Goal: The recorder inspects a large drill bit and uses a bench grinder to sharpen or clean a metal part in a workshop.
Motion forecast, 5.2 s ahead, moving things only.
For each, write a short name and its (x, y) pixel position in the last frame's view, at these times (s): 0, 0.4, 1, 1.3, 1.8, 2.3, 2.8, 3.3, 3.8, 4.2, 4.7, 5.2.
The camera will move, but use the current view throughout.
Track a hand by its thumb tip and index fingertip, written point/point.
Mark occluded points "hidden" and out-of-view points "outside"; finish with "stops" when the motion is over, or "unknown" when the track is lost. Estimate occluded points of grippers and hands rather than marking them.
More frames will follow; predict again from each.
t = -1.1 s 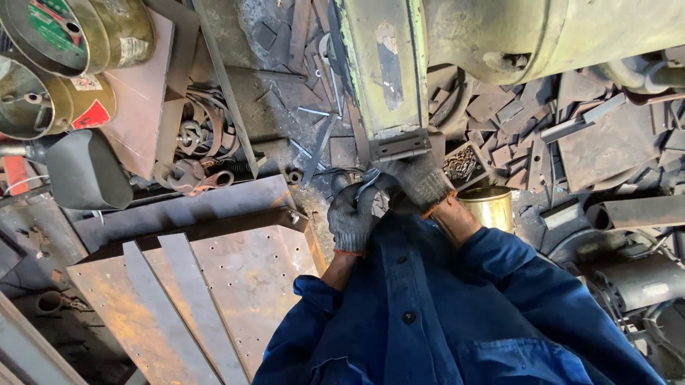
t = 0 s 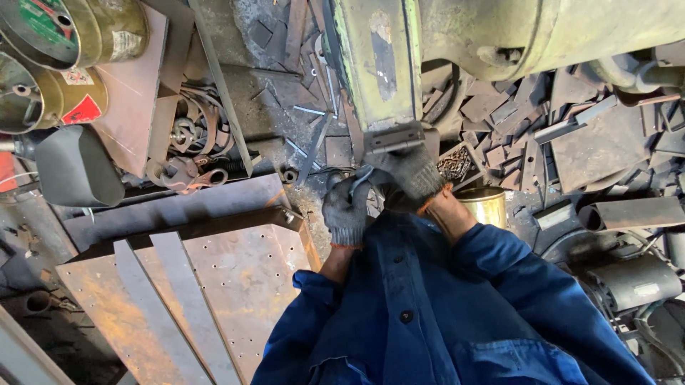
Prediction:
large steel drill bit: (361, 180) (362, 176) (372, 188) (387, 200) (344, 227) (296, 244) (328, 184) (418, 321) outside outside outside outside
left hand: (364, 184)/(354, 178) (362, 183)/(353, 173) (377, 193)/(355, 173) (385, 203)/(362, 180) (345, 242)/(344, 240) (296, 256)/(306, 259) (326, 207)/(310, 208) (402, 331)/(399, 318) outside outside outside outside
right hand: (374, 164)/(370, 145) (372, 162)/(368, 152) (394, 195)/(385, 175) (403, 218)/(392, 195) (468, 137)/(468, 123) (464, 92)/(476, 70) (456, 267)/(460, 251) (408, 367)/(415, 344) outside outside outside outside

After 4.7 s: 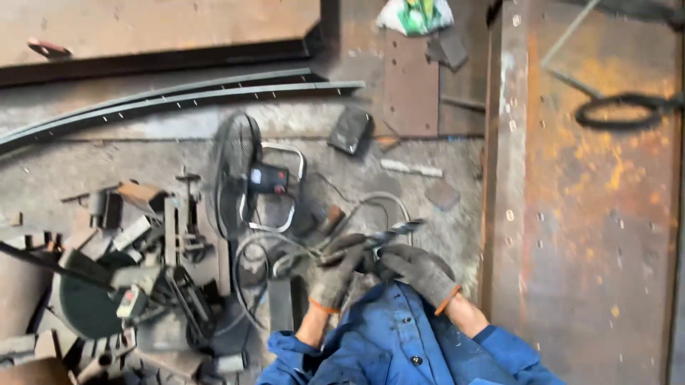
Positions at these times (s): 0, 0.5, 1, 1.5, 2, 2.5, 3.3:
large steel drill bit: (377, 240) (389, 54) outside outside outside outside outside
left hand: (360, 250)/(360, 239) (376, 86)/(377, 80) outside outside outside outside outside
right hand: (391, 260)/(388, 256) (383, 103)/(374, 82) outside outside outside outside outside

